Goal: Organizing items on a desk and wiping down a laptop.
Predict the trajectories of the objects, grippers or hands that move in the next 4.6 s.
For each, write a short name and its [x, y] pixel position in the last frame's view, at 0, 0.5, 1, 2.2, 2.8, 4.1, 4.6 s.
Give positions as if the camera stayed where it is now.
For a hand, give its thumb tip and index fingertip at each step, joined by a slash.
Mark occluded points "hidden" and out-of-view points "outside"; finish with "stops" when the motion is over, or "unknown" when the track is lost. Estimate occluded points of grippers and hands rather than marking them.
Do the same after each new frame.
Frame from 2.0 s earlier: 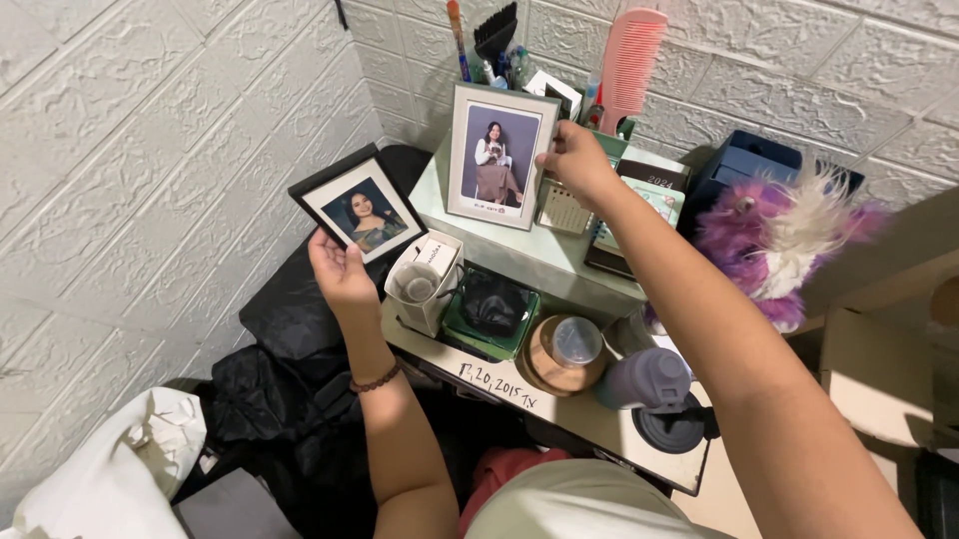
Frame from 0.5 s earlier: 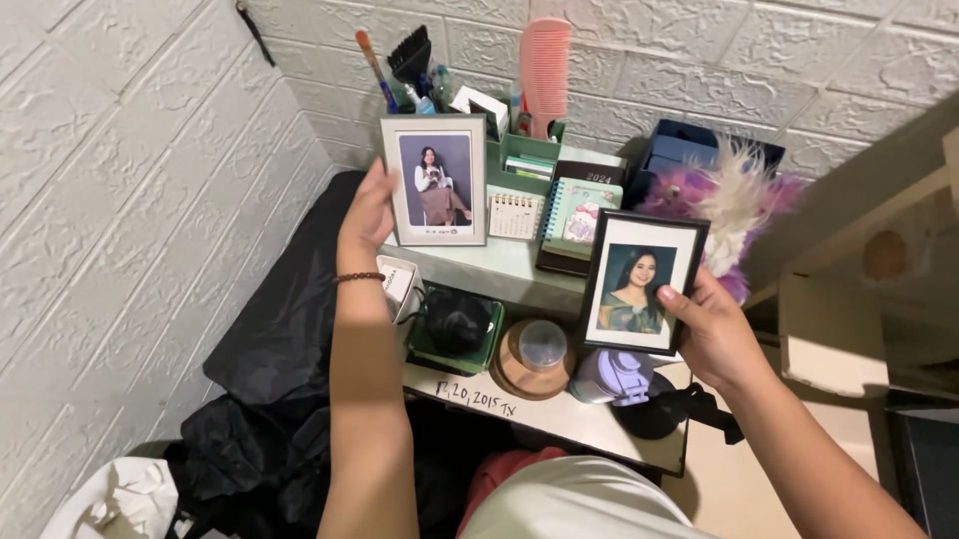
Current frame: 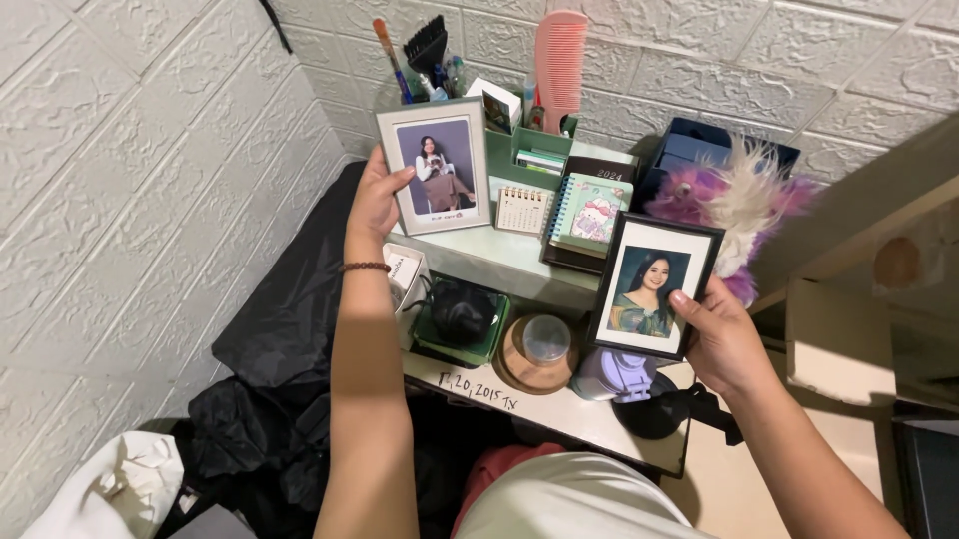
black photo frame: [653, 287] [650, 323] [785, 356] [863, 415] [827, 397] [717, 343] hidden
small white floral box: hidden hidden [688, 334] [692, 325] [665, 341] [751, 529] outside
left hand: [413, 171]/[406, 138] [411, 173]/[406, 141] [568, 277]/[577, 270] [651, 343]/[687, 288] [628, 384]/[655, 298] outside/[731, 517] [835, 378]/[853, 336]
right hand: [674, 294]/[669, 271] [678, 330]/[672, 301] [808, 368]/[814, 345] [899, 439]/[897, 410] [859, 411]/[848, 383] [749, 346]/[740, 323] [748, 318]/[730, 298]

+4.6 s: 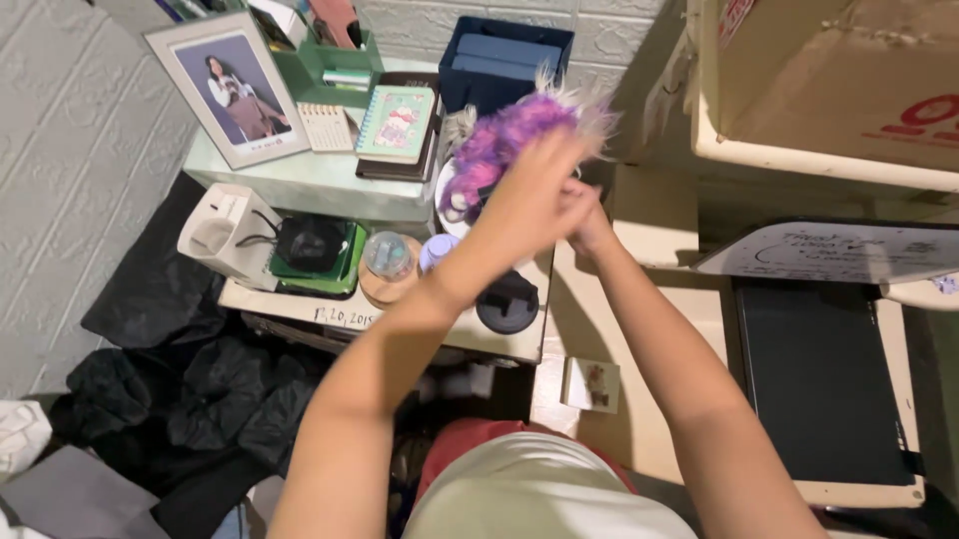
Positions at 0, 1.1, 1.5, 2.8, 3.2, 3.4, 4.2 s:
black photo frame: hidden [533, 207] [530, 209] [508, 184] [507, 186] [508, 188] [517, 189]
purple furry plush toy: [509, 142] [471, 129] [476, 125] [467, 90] [459, 93] stops
left hand: [588, 215]/[591, 171] [416, 85]/[415, 69] [453, 124]/[451, 96] [473, 135]/[463, 135] [461, 145]/[485, 149] [462, 159]/[480, 159] [473, 167]/[478, 164]
right hand: [555, 187]/[540, 172] [560, 196]/[556, 182] [561, 196]/[558, 188] [527, 183]/[524, 166] [527, 185]/[525, 168] [528, 186]/[525, 168] [536, 187]/[534, 170]

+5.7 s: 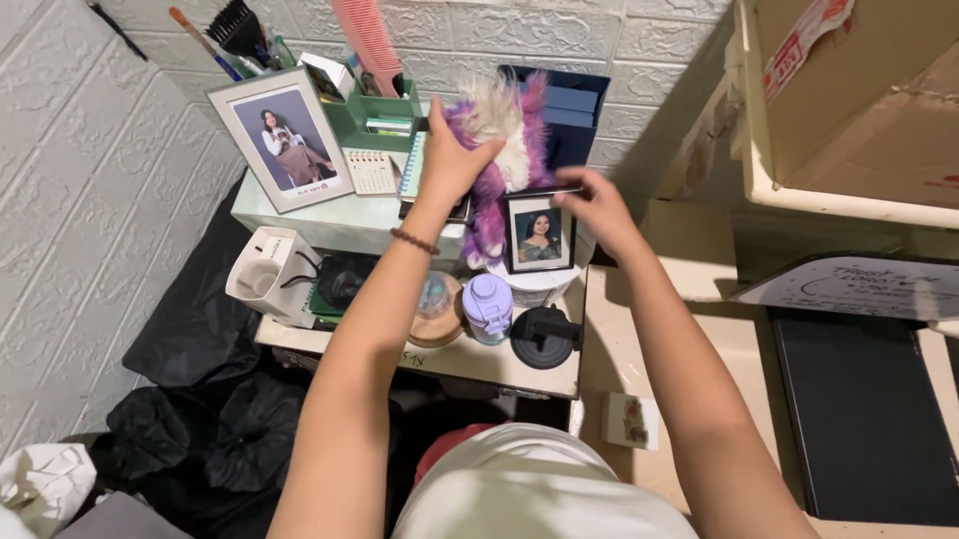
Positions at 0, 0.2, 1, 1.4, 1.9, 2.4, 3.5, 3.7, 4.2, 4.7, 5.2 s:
black photo frame: [538, 232] [539, 230] [530, 224] [537, 220] [532, 215] [529, 214] [530, 221] [529, 221] [525, 213] [539, 202] [539, 202]
purple furry plush toy: [503, 147] [509, 143] [513, 134] [509, 128] [517, 126] [519, 123] [495, 129] [496, 130] [506, 110] stops
left hand: [502, 146]/[431, 97] [487, 131]/[458, 102] [491, 156]/[433, 127] [532, 235]/[546, 212] [530, 231]/[541, 217] [488, 216]/[480, 190] [501, 213]/[506, 189] [494, 212]/[477, 191] [502, 202]/[489, 182] [438, 175]/[439, 158] [254, 164]/[235, 141]
right hand: [560, 195]/[559, 179] [553, 200]/[554, 182] [569, 197]/[573, 185] [562, 199]/[565, 193] [581, 184]/[579, 190] [575, 180]/[572, 177] [583, 171]/[577, 167] [580, 202]/[577, 196] [545, 239]/[552, 235] [592, 213]/[594, 205] [626, 255]/[625, 249]

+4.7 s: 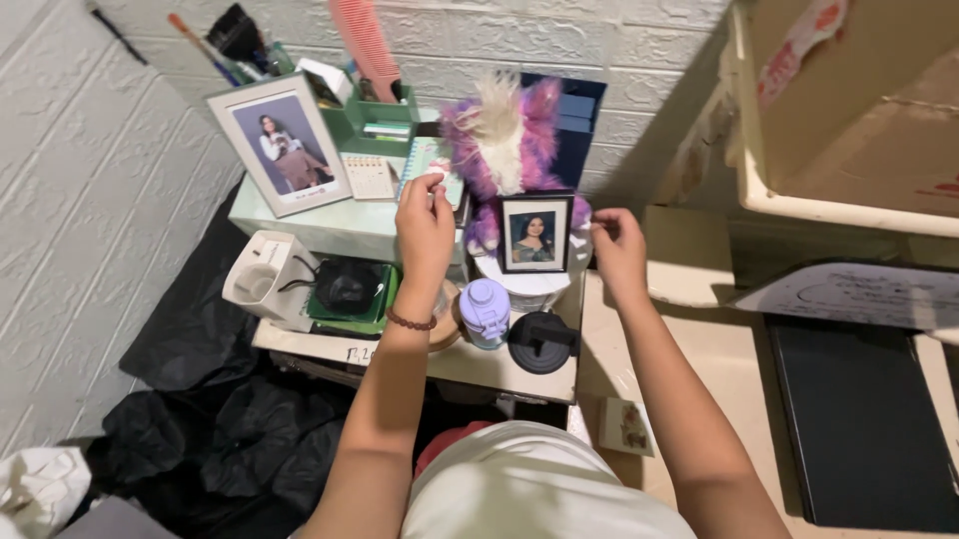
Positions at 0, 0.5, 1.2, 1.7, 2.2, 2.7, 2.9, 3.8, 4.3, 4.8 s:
silver photo frame: [282, 145] [282, 148] [306, 143] [316, 137] [316, 137] [316, 137] [316, 137] [306, 138] [301, 145] [300, 145]
green desk organizer with comb and brushes: [357, 120] [357, 120] [357, 120] [357, 120] [372, 110] [371, 105] [372, 106] [356, 107] stops
stack of notebooks: [429, 165] [429, 165] [429, 165] [429, 165] [429, 165] [429, 165] [429, 165] [418, 151] [414, 158] [409, 159]
left hand: [438, 193]/[438, 177] [257, 185]/[238, 163] [272, 177]/[261, 156] [202, 127]/[245, 114] [230, 110]/[261, 107] [275, 114]/[280, 104] [278, 109]/[280, 97] [277, 127]/[282, 118] [267, 123]/[270, 111] [270, 119]/[277, 110]
right hand: [594, 225]/[596, 217] [629, 267]/[628, 260] [610, 211]/[609, 202] [475, 142]/[471, 131] [417, 109]/[426, 88] [411, 101]/[419, 69] [413, 100]/[420, 69] [446, 211]/[415, 174] [439, 218]/[416, 178] [436, 217]/[416, 175]

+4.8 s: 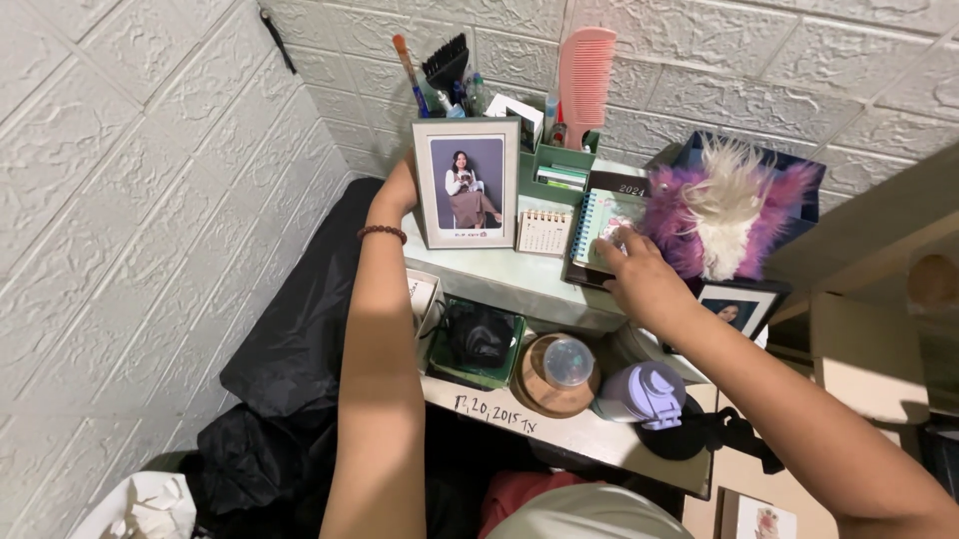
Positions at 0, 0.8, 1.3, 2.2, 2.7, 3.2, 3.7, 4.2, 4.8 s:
small white floral box: [761, 520] [761, 520] [761, 520] [761, 520] [761, 520] [761, 520] [760, 532] outside [450, 345]
small desk calendar: [544, 231] [552, 220] [555, 216] [546, 211] [552, 211] [539, 209] stops
stack of notebooks: [610, 228] [631, 227] stops
left hand: [433, 150]/[436, 141] [452, 217]/[453, 196] [437, 214]/[409, 191] [535, 235]/[527, 212] [538, 236]/[531, 218] [804, 521]/[828, 521] outside/[727, 538] outside/[707, 517] [420, 384]/[440, 348]
right hand: [611, 287]/[599, 240] [575, 217]/[571, 194] [579, 217]/[578, 193] [569, 209]/[562, 182] [579, 212]/[568, 181] [837, 505]/[804, 447] outside outside/[745, 532] [660, 494]/[661, 516]

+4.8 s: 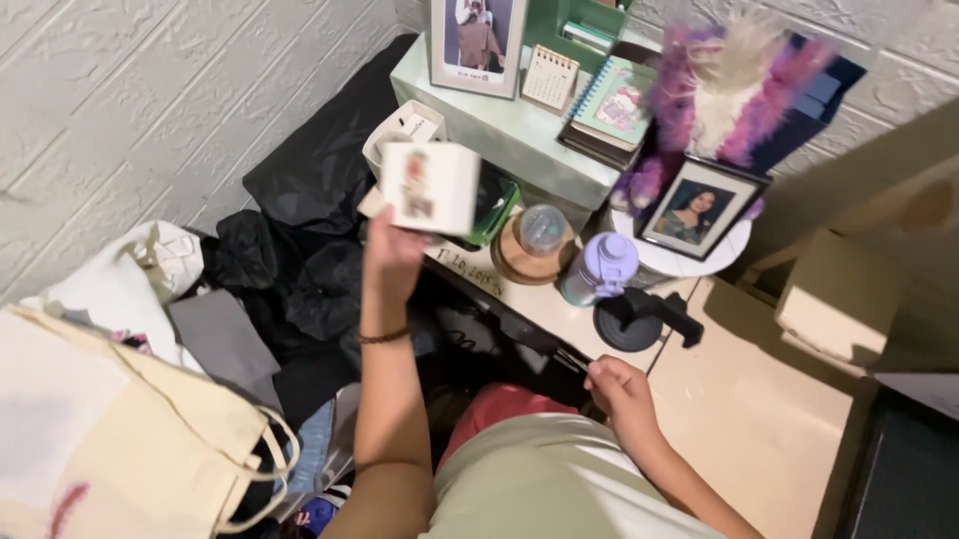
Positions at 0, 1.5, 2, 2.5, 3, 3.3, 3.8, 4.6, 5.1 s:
small white floral box: [430, 187] [468, 179] stops
black face mask: [489, 192] [583, 183] [534, 278] [549, 284] [557, 322] [553, 317] [576, 324] [732, 461] [754, 498]
left hand: [393, 210]/[420, 188] [462, 187]/[431, 163] [491, 243]/[497, 254] [544, 284]/[548, 259] [555, 307]/[556, 294] [522, 255]/[554, 270] [466, 215]/[484, 236] [715, 497]/[778, 415] [818, 471]/[843, 440]
right hand: [592, 368]/[588, 387] [569, 210]/[587, 187] [544, 313]/[553, 265] [576, 318]/[606, 261] [580, 325]/[584, 299] [627, 319]/[627, 318] [673, 357]/[671, 357] [702, 449]/[715, 418] [812, 450]/[807, 425]

